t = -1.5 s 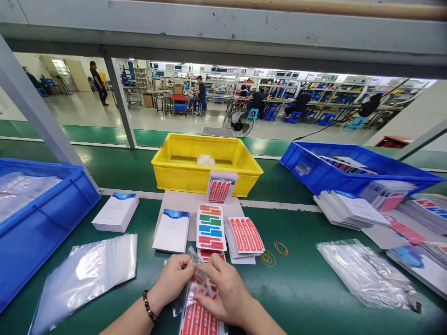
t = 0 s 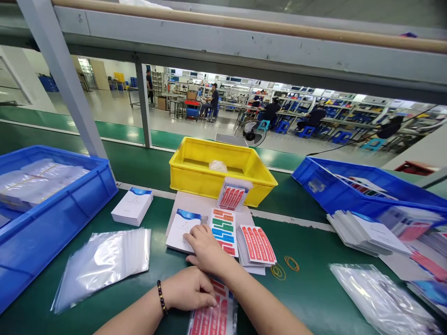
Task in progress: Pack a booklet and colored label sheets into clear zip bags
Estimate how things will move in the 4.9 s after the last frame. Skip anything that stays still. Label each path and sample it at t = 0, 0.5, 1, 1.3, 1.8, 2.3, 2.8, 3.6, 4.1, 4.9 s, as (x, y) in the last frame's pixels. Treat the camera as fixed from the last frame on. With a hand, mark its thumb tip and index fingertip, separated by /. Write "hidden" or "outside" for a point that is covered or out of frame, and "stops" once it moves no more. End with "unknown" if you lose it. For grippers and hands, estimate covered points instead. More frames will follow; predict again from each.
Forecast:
clear zip bag: (213, 312) (220, 313) (220, 313) (220, 313) (220, 313) (220, 313) (220, 313) (220, 313) (220, 313) (225, 305)
white booklet with blue top: (183, 229) (201, 240) (211, 268) (211, 269) (205, 281) hidden hidden hidden hidden hidden
multicolored label sheet: (223, 231) (223, 231) (223, 230) (223, 230) (224, 265) (215, 276) (214, 275) (211, 267) (217, 272) (233, 253)
red label sheet: (258, 244) (258, 244) (258, 244) (258, 244) (258, 244) (257, 243) (258, 240) (214, 268) (218, 277) (231, 258)
left hand: (217, 302)/(218, 313) (181, 238)/(216, 253) (211, 262)/(219, 254) (211, 263)/(218, 261) (208, 250)/(221, 263) (218, 265)/(219, 268) (218, 262)/(218, 265) (208, 248)/(220, 259) (217, 267)/(223, 267) (218, 276)/(216, 283)
right hand: (186, 256)/(186, 242) (222, 245)/(210, 242) (232, 220)/(231, 210) (232, 218)/(232, 217) (236, 236)/(236, 243) (265, 236)/(265, 240) (256, 246)/(258, 253) (215, 287)/(206, 282) (232, 258)/(233, 240) (243, 245)/(241, 242)

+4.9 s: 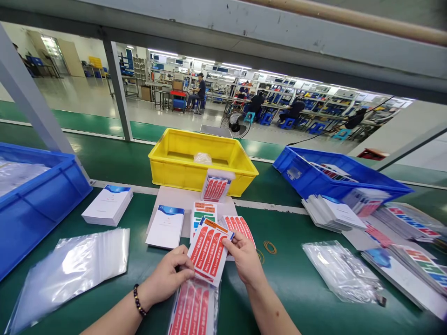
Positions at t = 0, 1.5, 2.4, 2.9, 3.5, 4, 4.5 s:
multicolored label sheet: (211, 247) (194, 296) (195, 295) (195, 295) (195, 295) hidden hidden
red label sheet: (208, 252) (193, 311) (193, 303) stops
clear zip bag: (73, 273) (73, 273) (73, 273) (79, 270) (75, 272) (196, 286) (197, 278)
left hand: (197, 271)/(195, 278) (195, 265)/(190, 270) (174, 252)/(181, 255) (72, 278)/(58, 291) (74, 276)/(64, 288) (191, 274)/(184, 284) (200, 258)/(188, 271)
right hand: (222, 238)/(221, 234) (203, 265)/(204, 272) (210, 250)/(210, 257) (209, 256)/(209, 259) (208, 257)/(208, 264) (197, 269)/(187, 250) (196, 269)/(196, 274)

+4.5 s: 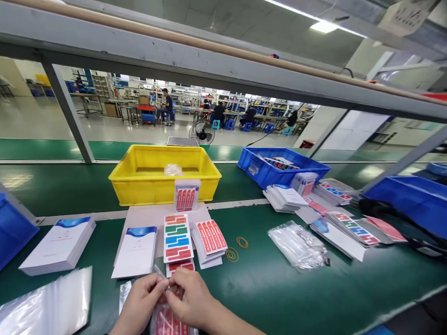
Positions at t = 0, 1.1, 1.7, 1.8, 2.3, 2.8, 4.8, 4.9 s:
clear zip bag: (162, 302) (165, 322) (177, 326) (179, 327) (200, 313) stops
white booklet with blue top: (135, 251) (135, 251) (134, 254) (135, 252) (149, 259) (164, 283) hidden hidden
multicolored label sheet: (177, 237) (177, 237) (177, 237) (177, 237) (177, 237) (178, 237) (170, 293) (169, 292)
left hand: (171, 278)/(160, 298) (160, 292)/(168, 286) (173, 325)/outside (176, 331)/outside (128, 275)/(171, 280) (155, 283)/(166, 267) (172, 281)/(168, 284) (171, 279)/(169, 280)
right hand: (169, 292)/(171, 297) (175, 286)/(169, 297) (143, 279)/(137, 271) (138, 283)/(133, 262) (164, 257)/(155, 258) (184, 224)/(181, 218) (207, 234)/(214, 240) (209, 235)/(215, 233)

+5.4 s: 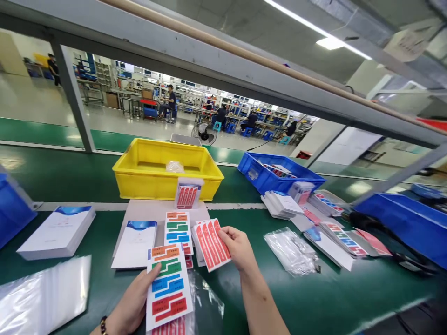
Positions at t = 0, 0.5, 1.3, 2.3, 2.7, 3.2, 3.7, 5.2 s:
clear zip bag: (201, 307) (201, 307) (170, 317) (169, 327) (169, 330) (168, 322) (169, 325) (165, 319)
multicolored label sheet: (168, 284) (165, 276) (195, 239) (184, 256) (185, 260) (168, 320) (171, 319) (171, 315)
red label sheet: (213, 244) (164, 286) (188, 246) (178, 264) (181, 267) (164, 332) stops
left hand: (166, 264)/(173, 266) (164, 269)/(176, 265) (166, 296)/(170, 305) (166, 281)/(167, 291) (168, 287)/(171, 297) (169, 279)/(168, 271) (169, 279)/(165, 286) (168, 287)/(167, 293)
right hand: (217, 229)/(216, 239) (175, 269)/(183, 275) (207, 236)/(207, 232) (195, 248)/(195, 235) (195, 248)/(193, 237) (181, 283)/(175, 284) (179, 276)/(181, 283) (170, 283)/(174, 294)

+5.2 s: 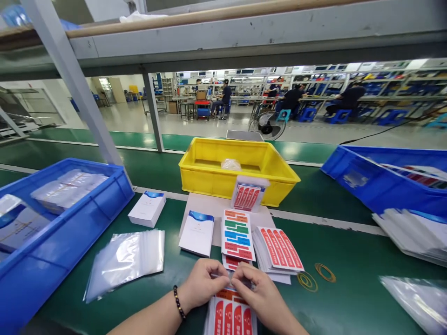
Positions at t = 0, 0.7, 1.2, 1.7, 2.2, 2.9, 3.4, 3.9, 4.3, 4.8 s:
multicolored label sheet: (233, 309) (227, 296) (227, 296) (227, 296) hidden hidden hidden hidden hidden hidden
clear zip bag: (126, 261) (122, 265) (125, 263) (155, 288) (223, 289) (228, 295) (232, 302) (227, 309) (221, 316) (259, 320)
white booklet with blue top: (197, 233) (197, 233) (197, 233) (197, 233) (197, 233) (197, 233) (197, 233) (197, 233) (196, 232) (217, 256)
left hand: (230, 281)/(229, 286) (151, 249)/(151, 263) (126, 271)/(124, 276) (171, 275)/(168, 284) (236, 272)/(228, 285) (229, 279)/(219, 286) (224, 268)/(228, 269) (225, 298)/(224, 310) (229, 323)/(231, 334) (204, 240)/(226, 251)
right hand: (232, 278)/(236, 291) (240, 271)/(240, 267) unknown

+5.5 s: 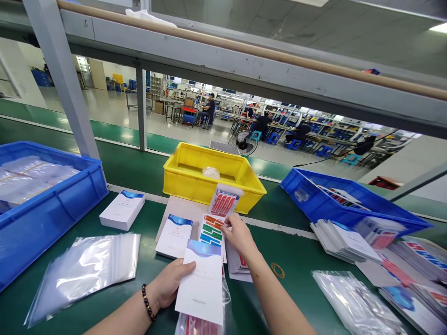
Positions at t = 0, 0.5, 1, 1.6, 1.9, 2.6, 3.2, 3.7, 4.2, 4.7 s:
clear zip bag: (206, 319) (206, 319) (206, 319) (206, 319) (206, 319) (206, 319) (206, 319) (206, 319) (208, 307) (209, 311)
white booklet with blue top: (201, 281) (199, 297) hidden hidden hidden hidden hidden hidden hidden hidden
multicolored label sheet: (212, 234) (214, 263) (204, 288) (204, 287) (202, 286) (203, 284) (201, 280) (202, 275) (230, 247) (220, 261)
red label sheet: (242, 260) (242, 260) (243, 246) (246, 248) (250, 249) (251, 252) (226, 255) (204, 276) (227, 251) (218, 266)
left hand: (201, 265)/(208, 265) (197, 253)/(213, 270) (206, 266)/(208, 276) (207, 266)/(208, 275) (207, 263)/(207, 272) (208, 262)/(206, 271) (201, 256)/(208, 266) (205, 265)/(211, 267) (206, 290)/(205, 296) (209, 282)/(207, 289)
right hand: (223, 226)/(224, 226) (227, 238)/(225, 243) (240, 248)/(247, 247) (245, 248)/(248, 257) (250, 251)/(260, 243) (256, 270)/(253, 253) (235, 269)/(223, 262) (210, 288)/(208, 273) (243, 247)/(241, 244) (233, 252)/(233, 250)

